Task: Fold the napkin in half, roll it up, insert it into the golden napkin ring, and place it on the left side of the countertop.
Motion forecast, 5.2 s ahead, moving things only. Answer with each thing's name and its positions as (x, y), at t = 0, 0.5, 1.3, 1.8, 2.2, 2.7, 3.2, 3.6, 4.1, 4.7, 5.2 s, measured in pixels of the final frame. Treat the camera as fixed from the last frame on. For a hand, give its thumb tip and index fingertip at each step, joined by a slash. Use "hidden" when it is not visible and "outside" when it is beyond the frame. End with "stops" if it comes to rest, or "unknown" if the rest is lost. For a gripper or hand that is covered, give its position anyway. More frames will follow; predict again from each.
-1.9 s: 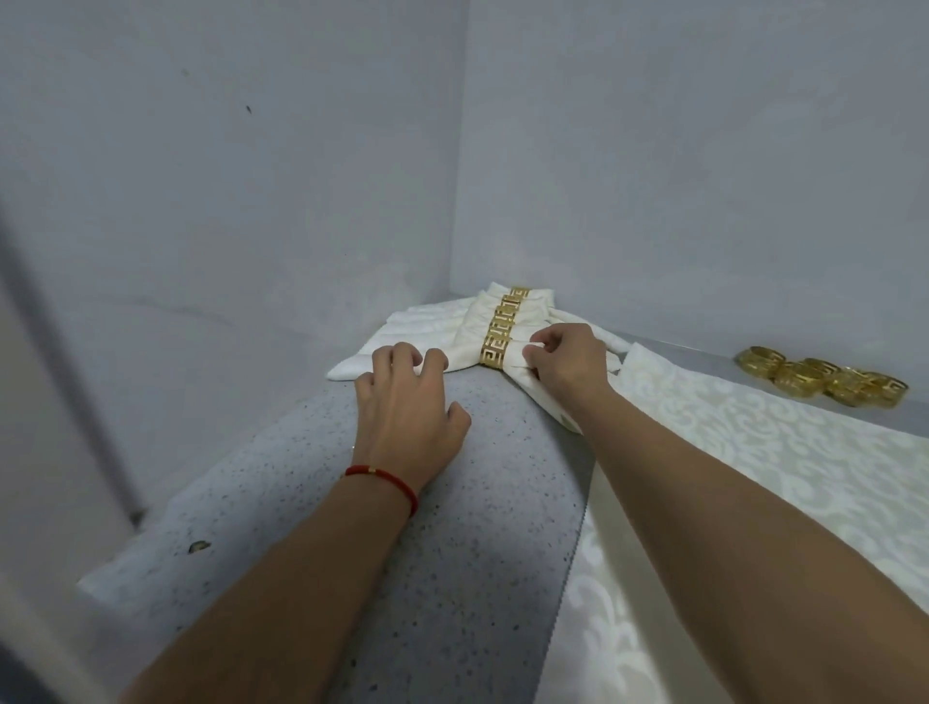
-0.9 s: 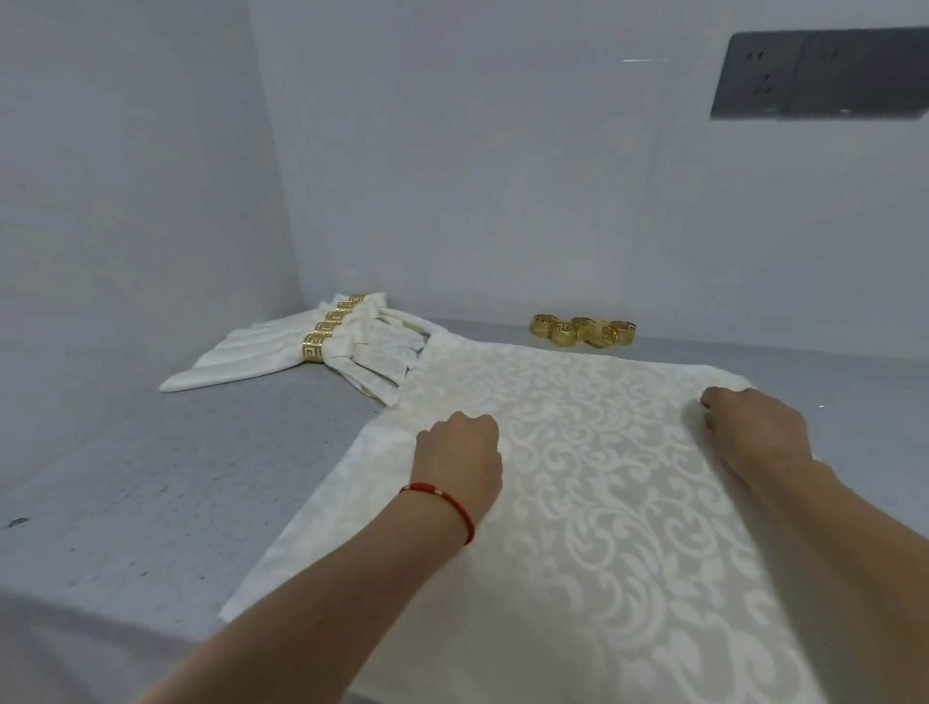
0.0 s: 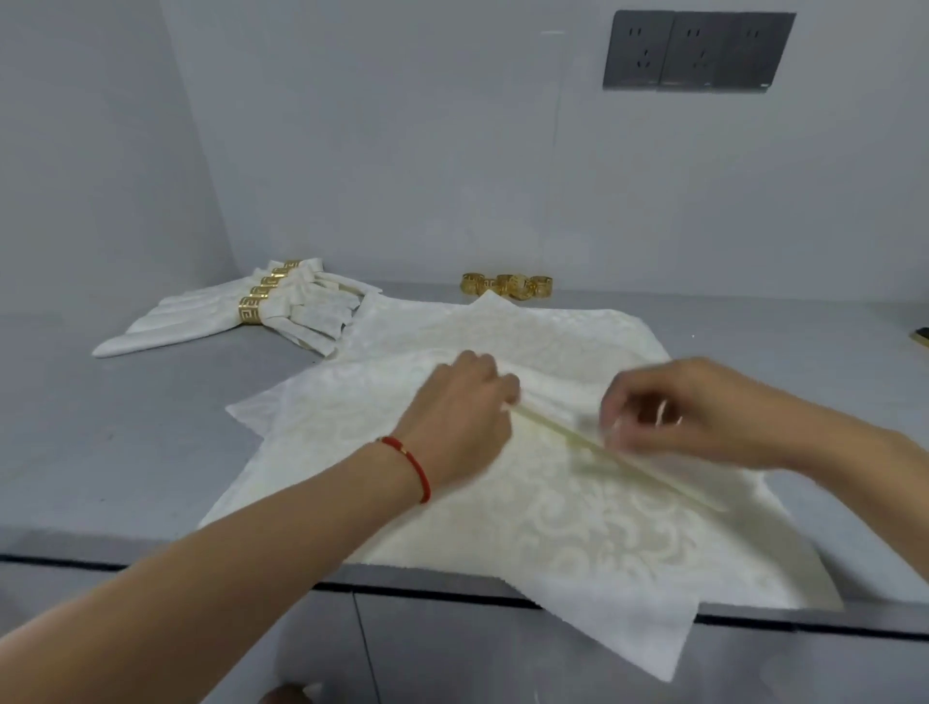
white patterned napkin: (537, 450) (511, 419) (503, 476) (474, 442) (464, 457) (482, 469) (480, 484) (480, 489) (484, 489) (483, 485) (478, 477)
left hand: (500, 406)/(514, 392) (519, 545)/(539, 472) (418, 396)/(401, 406) (408, 324)/(405, 327) (414, 322)/(403, 316) (452, 338)/(460, 326) (435, 299)/(443, 308) (447, 312)/(449, 319) (444, 314)/(453, 312) (445, 314)/(458, 311) (440, 319)/(445, 319)
right hand: (611, 441)/(618, 432) (546, 473)/(577, 506) (500, 424)/(506, 421) (494, 328)/(503, 315) (469, 346)/(474, 347) (474, 312)/(479, 314) (480, 314)/(473, 314) (484, 318)/(472, 318) (470, 320)/(467, 321) (472, 318)/(467, 323) (481, 327)/(466, 327)

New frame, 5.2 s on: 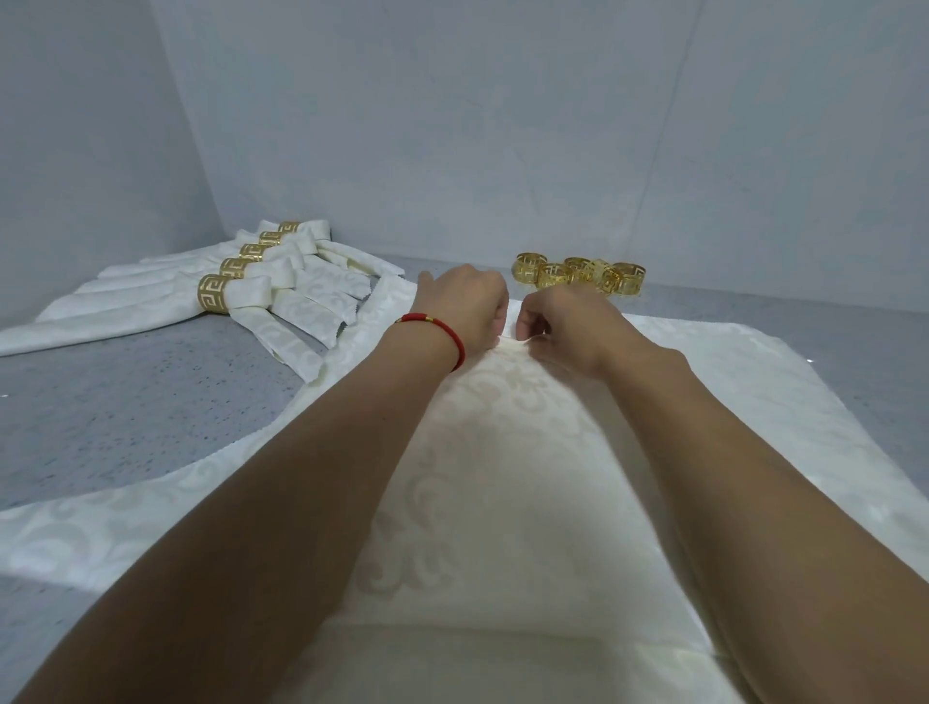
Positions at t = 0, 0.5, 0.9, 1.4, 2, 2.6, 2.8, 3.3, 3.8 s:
left hand: (484, 325)/(492, 327) (484, 335)/(489, 348) (475, 330)/(494, 327) (486, 345)/(490, 357) (462, 355)/(475, 362) (449, 366)/(475, 380) (470, 369)/(476, 370) (462, 368)/(479, 365) (442, 397)/(469, 405)
right hand: (544, 342)/(522, 340) (543, 344)/(530, 345) (559, 348)/(530, 352) (548, 347)/(541, 353) (549, 362)/(545, 366) (574, 372)/(555, 376) (562, 372)/(553, 376) (579, 379)/(562, 383) (576, 411)/(576, 414)

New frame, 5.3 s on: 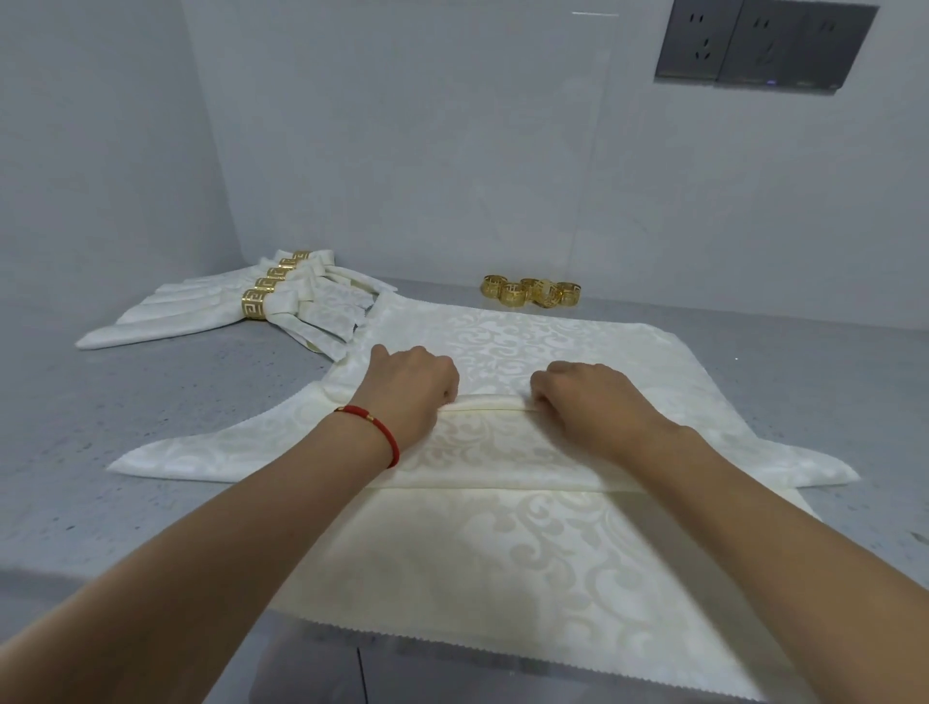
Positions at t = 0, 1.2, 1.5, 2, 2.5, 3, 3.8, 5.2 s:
white patterned napkin: (491, 443) (495, 457) (495, 457) (495, 468) (500, 487) (457, 483) (457, 487) (522, 486)
left hand: (420, 383)/(444, 396) (421, 419)/(442, 430) (434, 427)/(446, 420) (433, 440)/(452, 438) (424, 512)/(441, 511) (425, 464)/(436, 460) (437, 481)/(429, 475) (478, 476)/(443, 476)
right hand: (546, 392)/(542, 396) (565, 425)/(553, 435) (562, 430)/(550, 438) (564, 439)/(541, 432) (577, 508)/(577, 521) (458, 449)/(472, 399) (449, 473)/(465, 411) (559, 481)/(605, 479)

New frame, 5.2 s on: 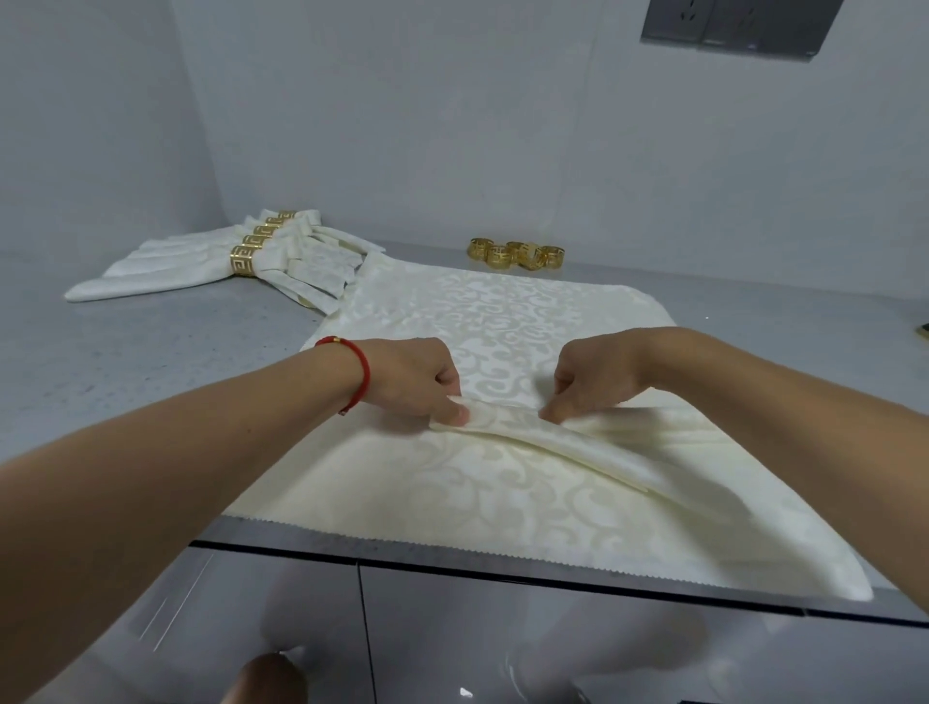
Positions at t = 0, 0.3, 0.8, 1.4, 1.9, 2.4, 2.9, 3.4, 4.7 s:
white patterned napkin: (508, 422) (501, 422) (509, 425) (494, 431) (493, 423) (505, 412) (504, 412) (508, 401) (424, 287)
golden napkin ring: (530, 257) (530, 257) (530, 257) (530, 257) (530, 257) (530, 257) (530, 257) (530, 257) (540, 236)
left hand: (468, 413)/(436, 416) (468, 421)/(440, 411) (464, 421)/(439, 410) (467, 422)/(455, 420) (485, 416)/(449, 408) (495, 408)/(490, 407) (502, 416)/(488, 395) (496, 413)/(497, 381) (408, 289)/(396, 286)
right hand: (542, 417)/(583, 416) (530, 392)/(533, 384) (574, 417)/(547, 424) (508, 419)/(537, 413) (503, 410)/(495, 379) (514, 393)/(492, 395) (513, 400)/(514, 403) (510, 394)/(512, 392) (534, 238)/(544, 232)

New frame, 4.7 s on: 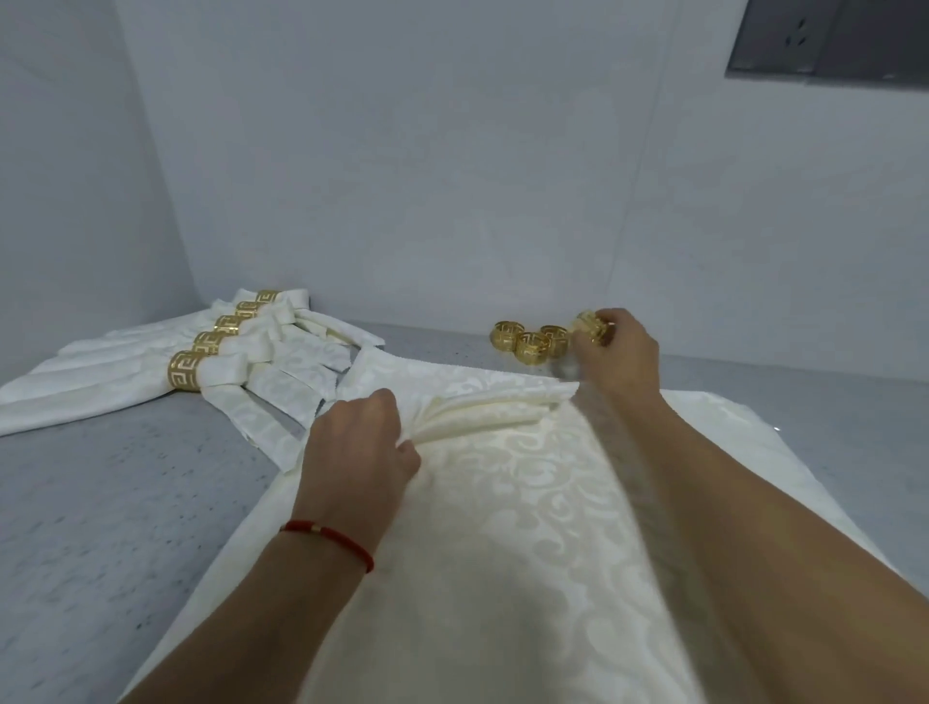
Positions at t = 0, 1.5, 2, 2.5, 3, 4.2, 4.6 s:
white patterned napkin: (428, 421) (520, 465) (514, 438) (546, 456) (549, 467) (545, 502) (515, 507)
golden napkin ring: (591, 328) (575, 483) (553, 442) (593, 464) (594, 471) (516, 478) (517, 498)
left hand: (405, 424)/(387, 421) (459, 493)/(467, 484) (466, 473)/(463, 471) (495, 462)/(498, 473) (510, 465)/(520, 499) (553, 507)/(525, 461) (544, 545)/(525, 464)
right hand: (582, 331)/(594, 321) (563, 515)/(586, 461) (596, 449)/(588, 426) (588, 449)/(587, 462) (578, 464)/(576, 468) (563, 474)/(564, 470) (557, 475)/(563, 471)

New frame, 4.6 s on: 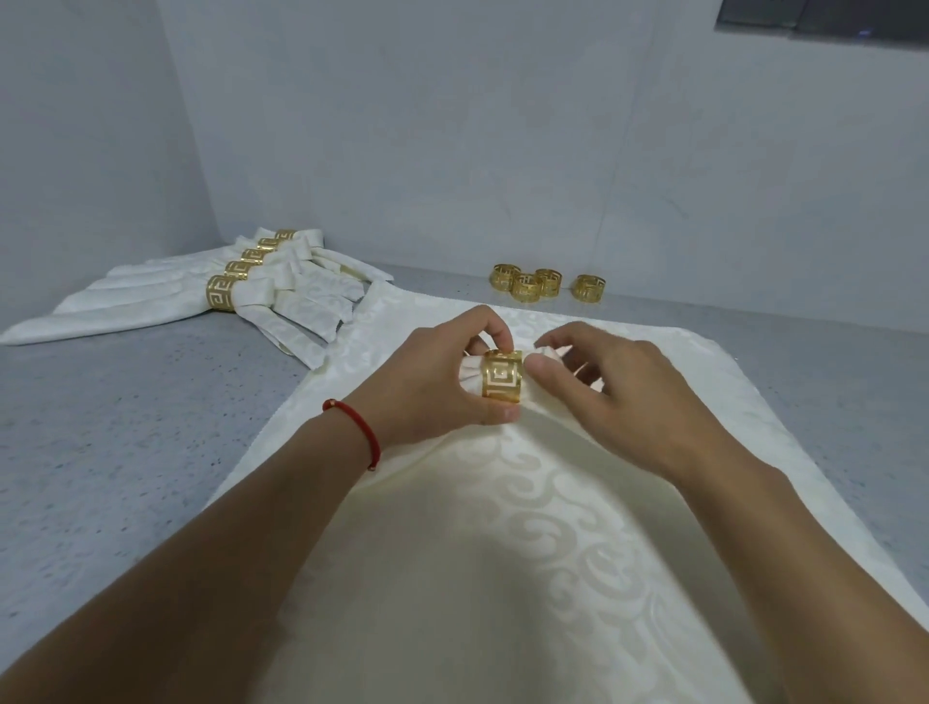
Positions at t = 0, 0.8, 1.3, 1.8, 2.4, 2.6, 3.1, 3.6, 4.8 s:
white patterned napkin: (501, 385) (501, 395) (501, 427) (503, 441) (369, 399) (215, 358) (177, 325) (163, 323) (163, 323)
golden napkin ring: (502, 376) (516, 381) (513, 416) (512, 425) (383, 384) (226, 344) (191, 321) (187, 313) (187, 313)
white patterned napkin: (515, 464) (515, 464) (515, 464) (515, 464) (515, 464) (515, 464) (515, 464) (515, 464) (638, 575)
left hand: (522, 413)/(510, 353) (490, 385)/(499, 351) (495, 384)/(482, 366) (423, 449)/(416, 441) (366, 351)/(330, 372) (190, 279)/(198, 307) (126, 304)/(159, 286) (154, 321)/(155, 297) (413, 363)/(432, 345)
right hand: (534, 356)/(541, 362) (552, 338)/(560, 386) (566, 389)/(612, 425) (566, 454)/(602, 461) (405, 357)/(467, 385) (255, 318)/(304, 356) (249, 320)/(259, 319) (304, 313)/(292, 292) (774, 479)/(761, 458)

